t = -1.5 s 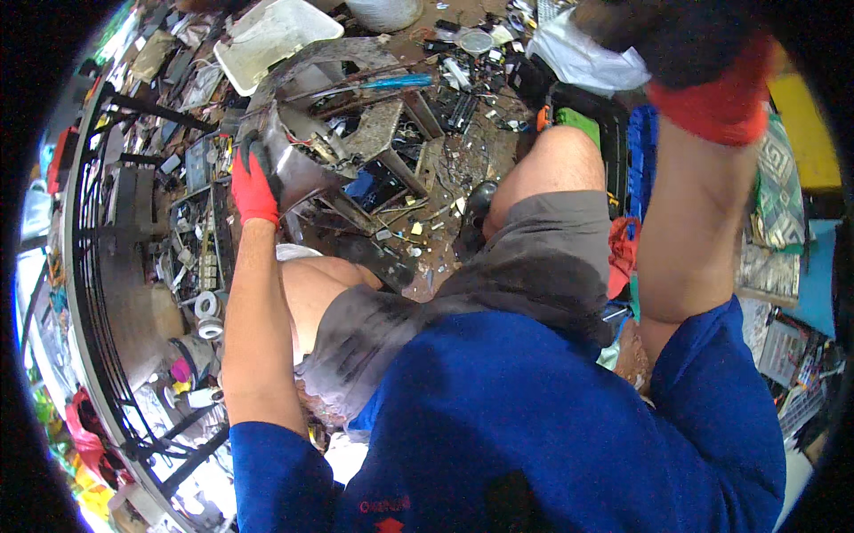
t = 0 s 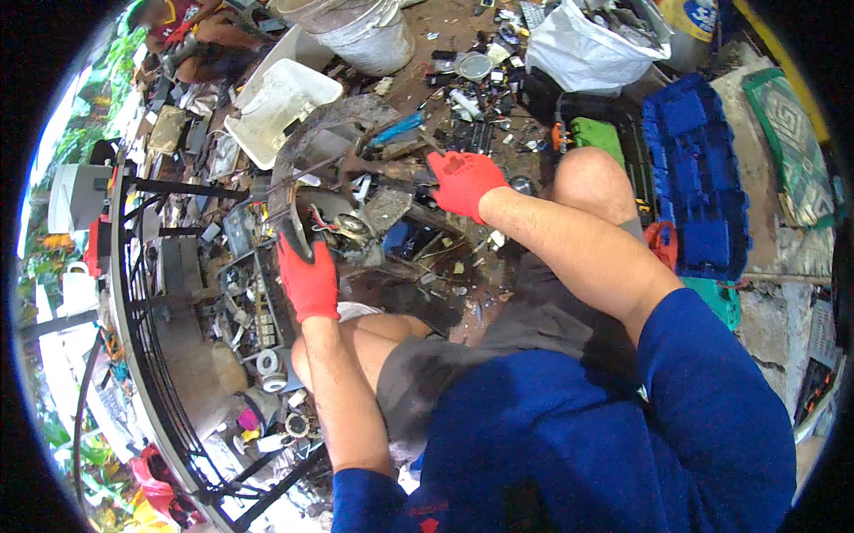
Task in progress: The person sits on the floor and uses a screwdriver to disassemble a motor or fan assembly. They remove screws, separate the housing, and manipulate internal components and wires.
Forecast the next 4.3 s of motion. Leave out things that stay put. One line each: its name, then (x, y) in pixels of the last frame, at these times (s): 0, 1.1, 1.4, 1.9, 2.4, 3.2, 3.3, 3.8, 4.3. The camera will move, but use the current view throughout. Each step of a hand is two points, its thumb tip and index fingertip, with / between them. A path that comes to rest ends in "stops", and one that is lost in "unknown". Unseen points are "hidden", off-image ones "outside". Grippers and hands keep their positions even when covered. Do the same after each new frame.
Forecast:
metal housing with wired motor: (334, 224) (326, 253) (319, 251) (322, 261) (320, 254) (327, 246) stops
small metal motor part: hidden (345, 248) (343, 263) (375, 191) hidden hidden hidden hidden hidden
left hand: (320, 242)/(280, 230) (286, 261)/(281, 236) (284, 259)/(281, 235) (273, 264)/(268, 245) (282, 245)/(280, 222) (286, 223)/(281, 205) stops
right hand: (441, 187)/(443, 168) (350, 269)/(345, 230) (351, 277)/(331, 233) (380, 211)/(370, 160) (362, 253)/(351, 212) (365, 237)/(363, 235) (368, 237)/(366, 236) (373, 234)/(374, 226) (365, 257)/(345, 234)

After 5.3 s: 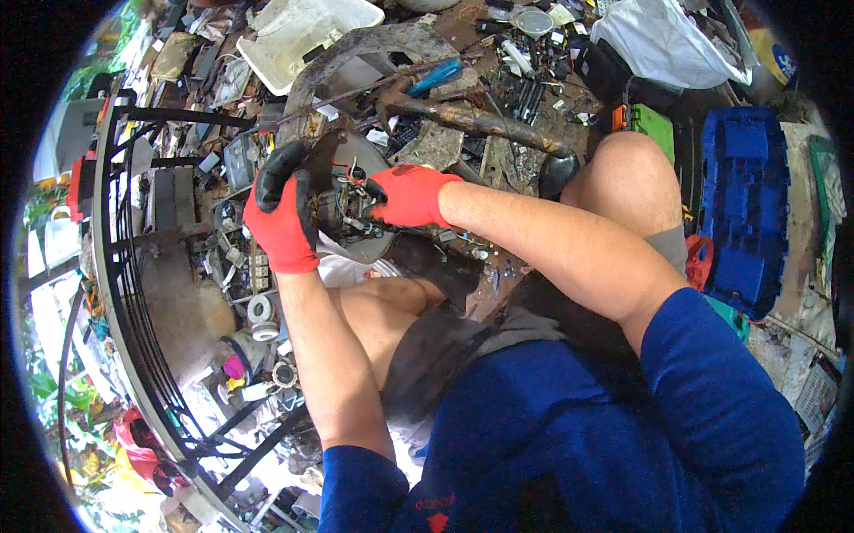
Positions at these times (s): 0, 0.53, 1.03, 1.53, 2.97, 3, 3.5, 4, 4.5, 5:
metal housing with wired motor: (344, 200) (343, 206) (362, 180) (402, 169) (372, 169) (371, 168) (363, 182) (341, 180) stops
left hand: (297, 170)/(291, 150) (275, 212)/(265, 188) (301, 189)/(298, 163) (357, 162)/(348, 131) (300, 175)/(302, 149) (298, 172)/(299, 148) (286, 210)/(287, 186) (278, 214)/(265, 185) (343, 219)/(299, 172) (337, 206)/(294, 173)
right hand: (374, 213)/(378, 193) (374, 213)/(366, 174) (391, 216)/(396, 147) (397, 206)/(398, 140) (391, 201)/(374, 143) (392, 193)/(375, 136) (401, 247)/(371, 213) (393, 271)/(365, 247) (388, 282)/(365, 262) (377, 286)/(359, 270)

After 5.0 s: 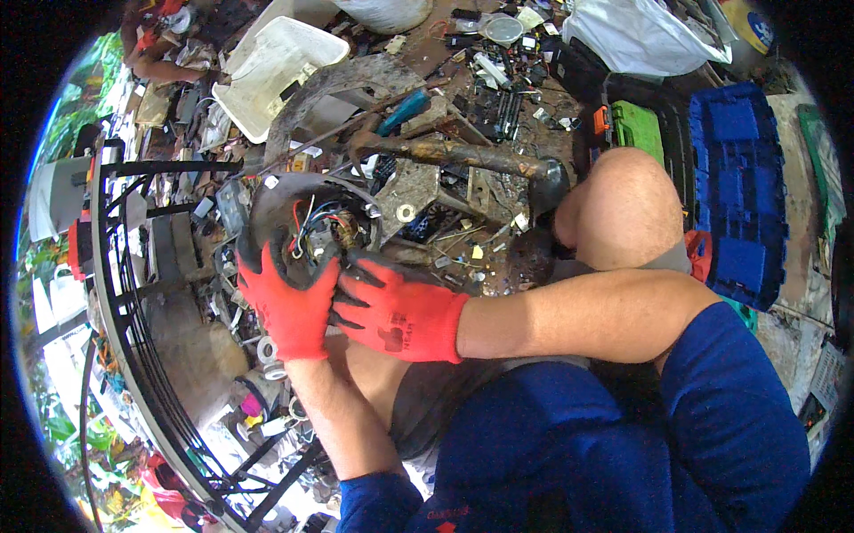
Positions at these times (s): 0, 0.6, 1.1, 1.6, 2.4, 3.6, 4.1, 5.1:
metal housing with wired motor: (318, 233) (321, 246) (331, 241) (328, 245) (322, 266) (330, 272) (312, 274) (312, 267)
left hand: (322, 261)/(276, 234) (310, 266)/(280, 246) (349, 279)/(285, 237) (356, 260)/(309, 226) (316, 243)/(310, 220) (306, 268)/(307, 236) (351, 262)/(297, 240) (338, 244)/(303, 216)
right hand: (369, 337)/(350, 322) (389, 337)/(362, 324) (391, 340)/(363, 326) (387, 340)/(364, 326) (383, 339)/(365, 332) (351, 233)/(307, 188) (336, 234)/(309, 196) (333, 225)/(319, 186)

